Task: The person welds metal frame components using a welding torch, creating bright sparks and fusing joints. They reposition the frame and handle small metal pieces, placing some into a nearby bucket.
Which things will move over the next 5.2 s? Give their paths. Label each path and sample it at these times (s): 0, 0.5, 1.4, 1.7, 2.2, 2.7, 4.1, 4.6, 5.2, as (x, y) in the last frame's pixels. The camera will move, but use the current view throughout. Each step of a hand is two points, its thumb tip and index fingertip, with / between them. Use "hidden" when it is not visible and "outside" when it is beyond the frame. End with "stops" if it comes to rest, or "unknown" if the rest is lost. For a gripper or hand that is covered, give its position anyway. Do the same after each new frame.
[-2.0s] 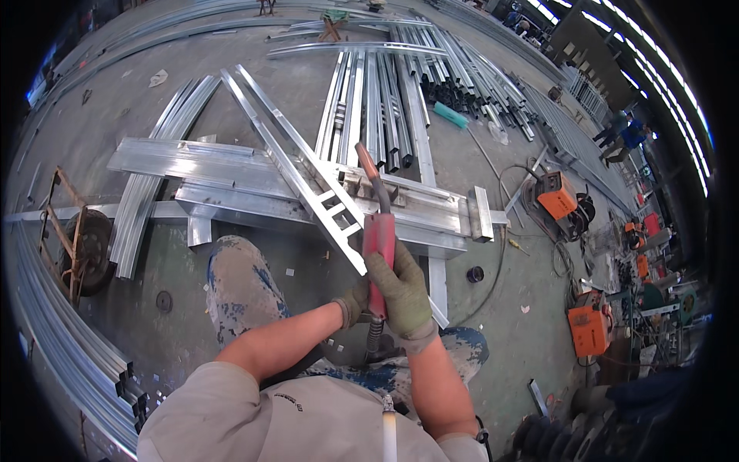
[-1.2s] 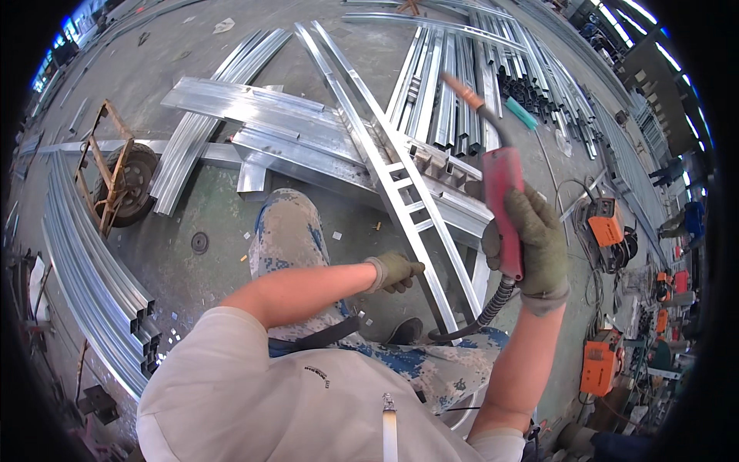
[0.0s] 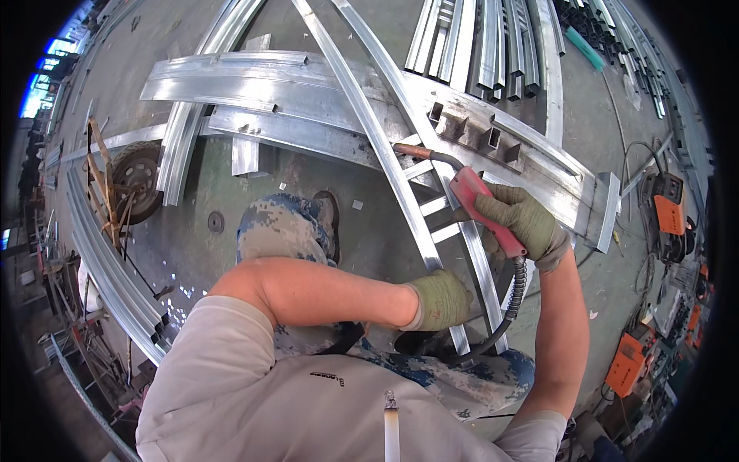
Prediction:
red-handled welding torch: (471, 189) (467, 188) (465, 187) (471, 188) (467, 192) (468, 194) (470, 195) (486, 221) (479, 218)
right hand: (478, 198)/(470, 204) (472, 197)/(465, 204) (469, 200)/(464, 203) (473, 202)/(467, 205) (469, 206)/(465, 205) (471, 206)/(466, 209) (476, 206)/(469, 209) (492, 234)/(482, 234) (484, 234)/(476, 232)

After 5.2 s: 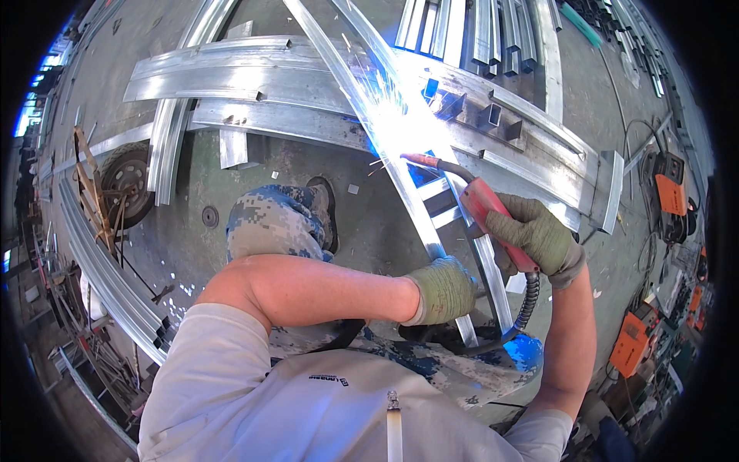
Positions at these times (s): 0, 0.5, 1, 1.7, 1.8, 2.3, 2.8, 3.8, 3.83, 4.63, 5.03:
red-handled welding torch: (482, 201) (481, 200) (483, 203) (487, 205) (485, 207) (485, 207) (500, 219) (496, 239) (496, 240) (497, 241) (499, 245)
right hand: (488, 219)/(479, 215) (488, 217)/(478, 214) (489, 223)/(480, 219) (494, 222)/(483, 219) (494, 223)/(483, 220) (494, 221)/(483, 221) (508, 235)/(495, 234) (501, 260)/(493, 253) stops

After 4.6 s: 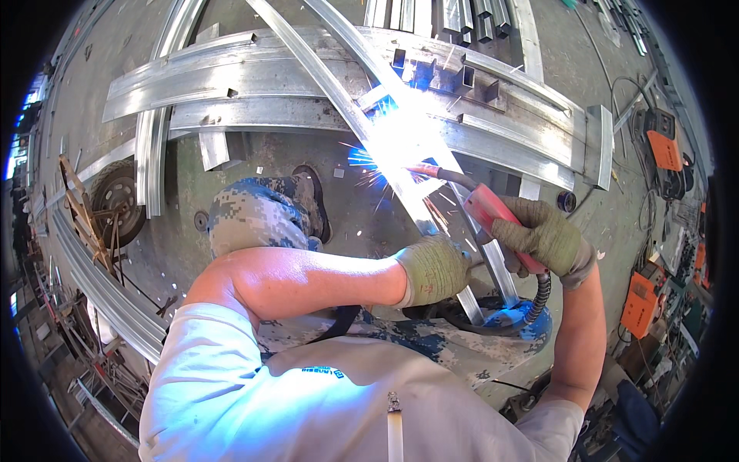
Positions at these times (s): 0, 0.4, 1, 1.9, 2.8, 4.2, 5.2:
red-handled welding torch: (486, 206) (490, 209) (485, 206) (489, 209) (505, 230) (498, 230) (500, 235)
right hand: (492, 227)/(483, 219) (495, 229)/(486, 221) (494, 226)/(485, 221) (499, 228)/(488, 222) (512, 251)/(502, 245) (504, 254)/(494, 242) (507, 257)/(500, 243)

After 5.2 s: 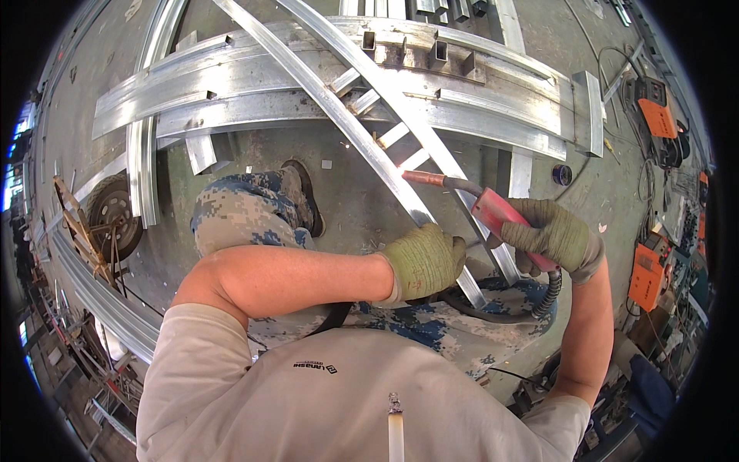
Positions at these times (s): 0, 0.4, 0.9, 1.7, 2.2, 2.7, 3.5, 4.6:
red-handled welding torch: (492, 209) (491, 207) (494, 207) (505, 223) (488, 238) (477, 227) (437, 236) (444, 231)
left hand: (436, 271)/(450, 251) (437, 270)/(450, 251) (438, 268)/(448, 253) (434, 263)/(447, 251) (438, 243)/(452, 231) (439, 202)/(444, 203) (456, 241)/(452, 238) (463, 238)/(457, 234)
right hand: (501, 231)/(493, 218) (501, 229)/(492, 215) (502, 230)/(495, 219) (520, 255)/(490, 209) (484, 264)/(489, 216) (456, 252)/(486, 211) (423, 263)/(435, 238) (428, 257)/(442, 228)

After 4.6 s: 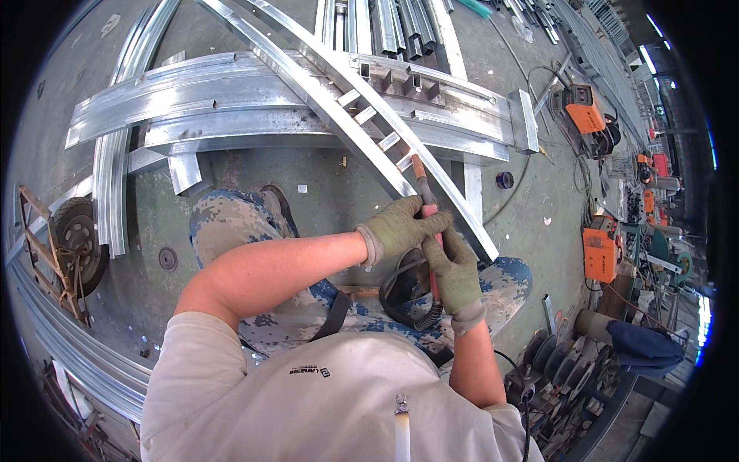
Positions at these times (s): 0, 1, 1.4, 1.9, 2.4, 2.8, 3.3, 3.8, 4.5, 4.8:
red-handled welding torch: (431, 217) (430, 215) (432, 216) (433, 217) (437, 217) (435, 211) (418, 194) stops
left hand: (447, 219)/(438, 223) (449, 216)/(439, 219) (450, 217)/(439, 220) (450, 220)/(437, 220) (454, 223)/(441, 224) (451, 217)/(436, 214) (436, 192)/(426, 192) (437, 188)/(426, 189) (438, 191)/(427, 191) (441, 195)/(429, 196)
right hand: (427, 234)/(429, 215) (427, 233)/(430, 214) (428, 234)/(431, 214) (428, 235)/(431, 214) (434, 238)/(432, 222) (431, 234)/(432, 215) (413, 216)/(417, 197) (415, 212)/(416, 197) (419, 209)/(417, 198) (417, 217)/(418, 200)

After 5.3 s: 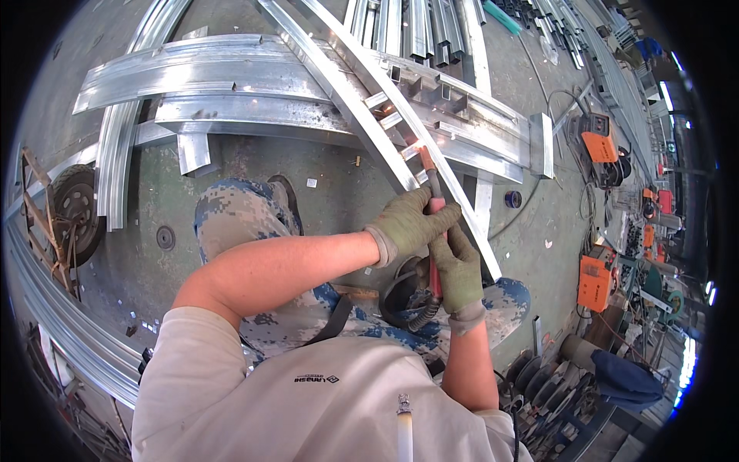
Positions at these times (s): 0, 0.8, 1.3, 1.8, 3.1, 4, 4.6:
red-handled welding torch: (438, 210) (438, 210) (451, 204) (419, 174) stops
left hand: (457, 213)/(444, 211) (458, 214)/(444, 212) (465, 208)/(455, 204) (432, 169)/(432, 180) (434, 167)/(429, 174) (439, 171)/(437, 182) (437, 169)/(437, 180)
right hand: (431, 232)/(431, 213) (432, 233)/(434, 214) (445, 226)/(446, 207) (419, 196)/(420, 178) (424, 189)/(421, 180) stops

